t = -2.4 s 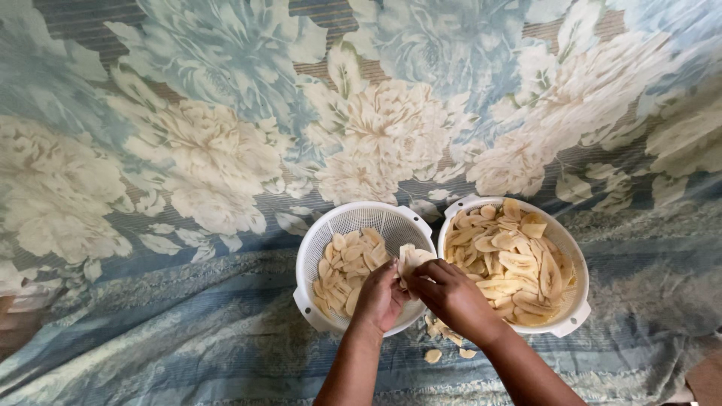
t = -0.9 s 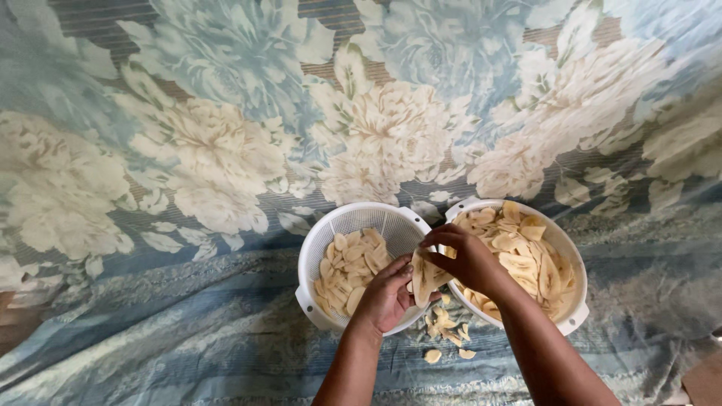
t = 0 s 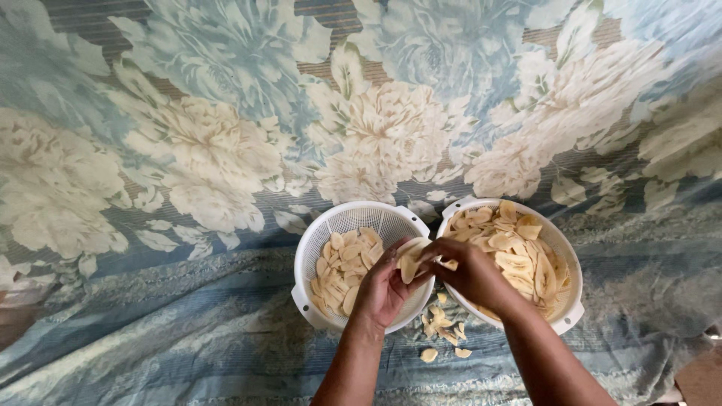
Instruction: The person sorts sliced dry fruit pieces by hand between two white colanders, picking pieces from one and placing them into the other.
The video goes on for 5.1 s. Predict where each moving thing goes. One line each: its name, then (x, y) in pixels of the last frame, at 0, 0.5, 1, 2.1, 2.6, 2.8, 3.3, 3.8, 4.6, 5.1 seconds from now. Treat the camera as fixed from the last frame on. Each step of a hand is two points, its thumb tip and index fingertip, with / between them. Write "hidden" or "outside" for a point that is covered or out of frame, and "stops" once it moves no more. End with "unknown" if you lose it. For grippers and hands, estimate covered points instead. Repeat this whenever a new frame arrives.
bunch of pale fruit slices: (412, 259) (400, 247) (409, 250) (403, 241) (427, 230) hidden hidden hidden hidden hidden
left hand: (395, 254)/(409, 239) (379, 249)/(392, 235) (400, 259)/(406, 234) (391, 249)/(401, 235) (406, 230)/(420, 219) (379, 223)/(386, 214) (384, 254)/(391, 245) (380, 251)/(383, 249) (386, 250)/(388, 249) (372, 251)/(378, 252)
right hand: (428, 269)/(424, 259) (448, 256)/(439, 245) (443, 243)/(439, 232) (491, 209)/(492, 200) (450, 223)/(446, 215) (485, 207)/(480, 198) (540, 215)/(537, 207) (524, 247)/(524, 237) (523, 283)/(525, 272) (540, 293)/(546, 276)

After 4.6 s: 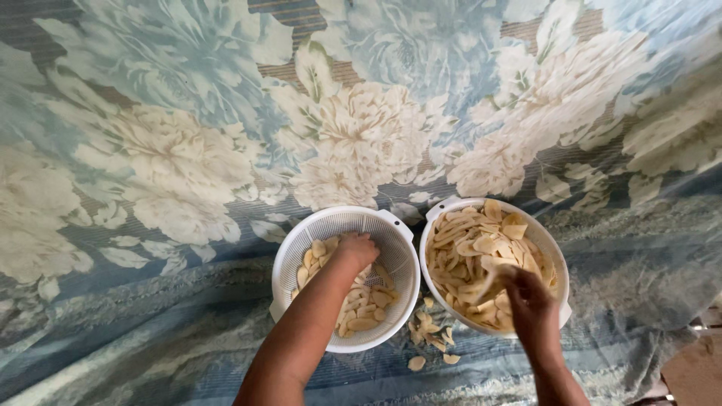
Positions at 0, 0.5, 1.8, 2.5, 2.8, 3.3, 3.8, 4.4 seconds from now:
handful of pale fruit slices: hidden (357, 273) (355, 271) (350, 266) (349, 265) (366, 273) (374, 280) (369, 277)
left hand: (367, 257)/(369, 256) (353, 260)/(359, 260) (355, 258)/(365, 255) (371, 272)/(367, 261) (371, 269)/(368, 263) (375, 272)/(372, 261) (371, 272)/(379, 260) (365, 268)/(370, 255)
right hand: (503, 284)/(504, 273) (520, 294)/(524, 277) (381, 270)/(377, 250) (379, 275)/(379, 265) (378, 275)/(375, 263) (412, 261)/(413, 246) (455, 253)/(452, 244) (468, 282)/(463, 264)

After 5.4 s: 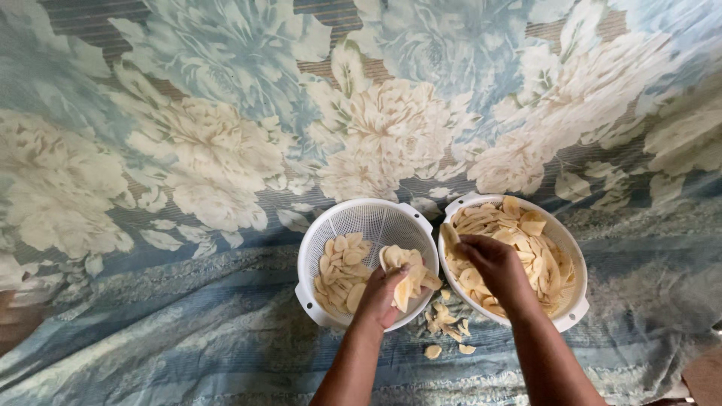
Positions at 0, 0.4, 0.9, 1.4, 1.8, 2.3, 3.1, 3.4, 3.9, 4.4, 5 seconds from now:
handful of pale fruit slices: (407, 273) (401, 272) (416, 294) (401, 273) (400, 276) (403, 278) (380, 260) (384, 262) (384, 255) (380, 253) (378, 255)
left hand: (406, 265)/(409, 255) (396, 267)/(403, 258) (416, 296)/(422, 276) (387, 275)/(401, 253) (393, 279)/(403, 259) (388, 274)/(403, 263) (375, 284)/(382, 246) (373, 277)/(381, 243) (358, 263)/(383, 244) (380, 275)/(384, 251) (384, 281)/(386, 245)
right hand: (464, 248)/(461, 241) (449, 268)/(440, 254) (417, 274)/(405, 263) (500, 251)/(492, 231) (424, 275)/(416, 264) (443, 260)/(437, 247) (399, 276)/(394, 272) (474, 236)/(468, 225) (391, 294)/(379, 283) (390, 278)/(382, 266) (392, 275)/(387, 256)

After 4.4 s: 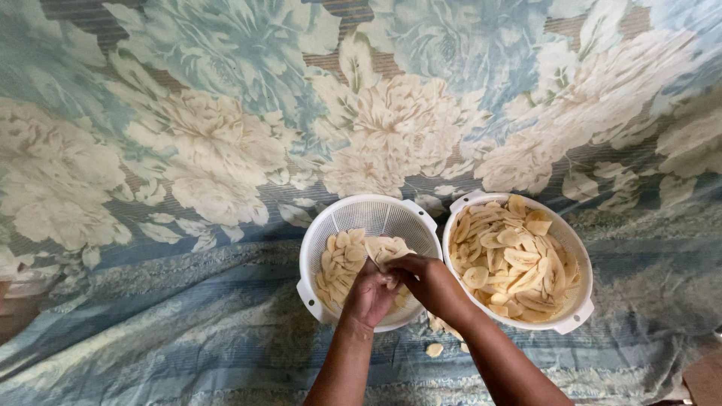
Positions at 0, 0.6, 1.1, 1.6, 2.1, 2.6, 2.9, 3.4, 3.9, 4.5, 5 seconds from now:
handful of pale fruit slices: (387, 251) (385, 253) (396, 261) (392, 258) (394, 258) (394, 260) (401, 265) (420, 288) (427, 286) (411, 256) (412, 257)
long pale fruit slice: hidden hidden hidden hidden hidden hidden hidden hidden (428, 252) (479, 213) (479, 213)
left hand: (386, 273)/(391, 249) (390, 280)/(393, 243) (387, 277)/(390, 238) (387, 272)/(391, 239) (385, 265)/(385, 239) (386, 263)/(398, 248) (387, 264)/(396, 240) (421, 284)/(422, 255) (426, 287)/(427, 262) (404, 269)/(409, 241) (407, 273)/(406, 244)
right hand: (397, 277)/(389, 264) (399, 274)/(394, 254) (492, 233)/(494, 220) (405, 281)/(407, 271) (475, 251)/(480, 240) (408, 283)/(405, 272) (442, 247)/(439, 241) (416, 261)/(413, 245) (446, 239)/(442, 229) (413, 285)/(414, 267) (414, 285)/(413, 270)

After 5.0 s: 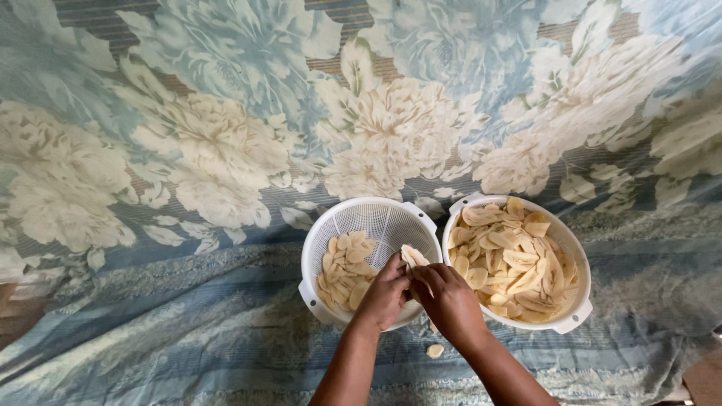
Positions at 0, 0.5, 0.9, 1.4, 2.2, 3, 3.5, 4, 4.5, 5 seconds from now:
handful of pale fruit slices: (414, 259) (415, 271) (417, 272) (408, 264) (414, 269) (414, 269) (425, 271) (421, 270) (409, 268) (426, 286)
left hand: (409, 275)/(407, 246) (413, 279)/(414, 251) (421, 273)/(414, 247) (425, 277)/(417, 245) (414, 269)/(410, 245) (423, 279)/(416, 247) (421, 264)/(425, 248) (413, 259)/(421, 252) (401, 256)/(408, 247) (424, 268)/(427, 264)
right hand: (415, 287)/(414, 271) (434, 266)/(431, 254) (434, 265)/(430, 252) (421, 274)/(421, 255) (471, 248)/(471, 237) (430, 278)/(428, 263) (439, 262)/(439, 251) (439, 265)/(444, 248) (472, 244)/(476, 237) (428, 260)/(426, 252)

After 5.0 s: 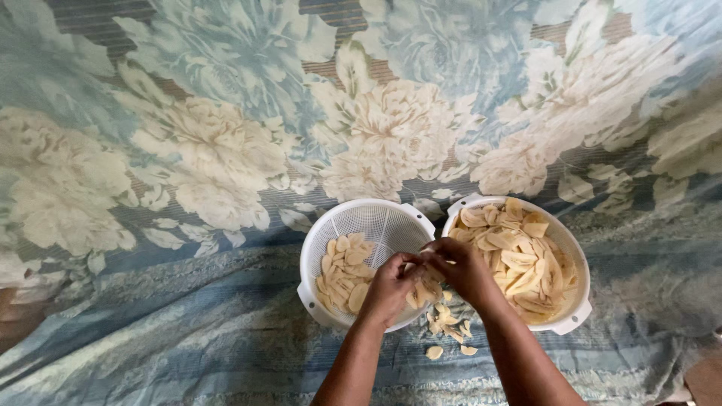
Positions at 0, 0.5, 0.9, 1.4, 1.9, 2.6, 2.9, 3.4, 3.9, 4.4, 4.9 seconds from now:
handful of pale fruit slices: (423, 284) (419, 270) (417, 272) (401, 266) (398, 251) hidden hidden hidden hidden hidden hidden
clump of small fruit slices: hidden hidden hidden hidden hidden (356, 244) (358, 244) (361, 244) (374, 253) (372, 246) (363, 252)
left hand: (421, 267)/(424, 263) (408, 253)/(413, 246) (411, 255)/(413, 256) (392, 255)/(392, 253) (405, 234)/(405, 229) (356, 248)/(356, 232) (370, 259)/(358, 231) (358, 234)/(359, 217) (359, 250)/(366, 238) (372, 253)/(362, 230) (359, 260)/(352, 236)
right hand: (425, 259)/(423, 251) (468, 257)/(471, 239) (432, 269)/(427, 265) (479, 249)/(472, 248) (474, 225)/(474, 214) (551, 238)/(554, 222) (520, 252)/(523, 236) (471, 261)/(468, 249) (390, 262)/(392, 242) (385, 269)/(395, 253) (451, 275)/(449, 268)

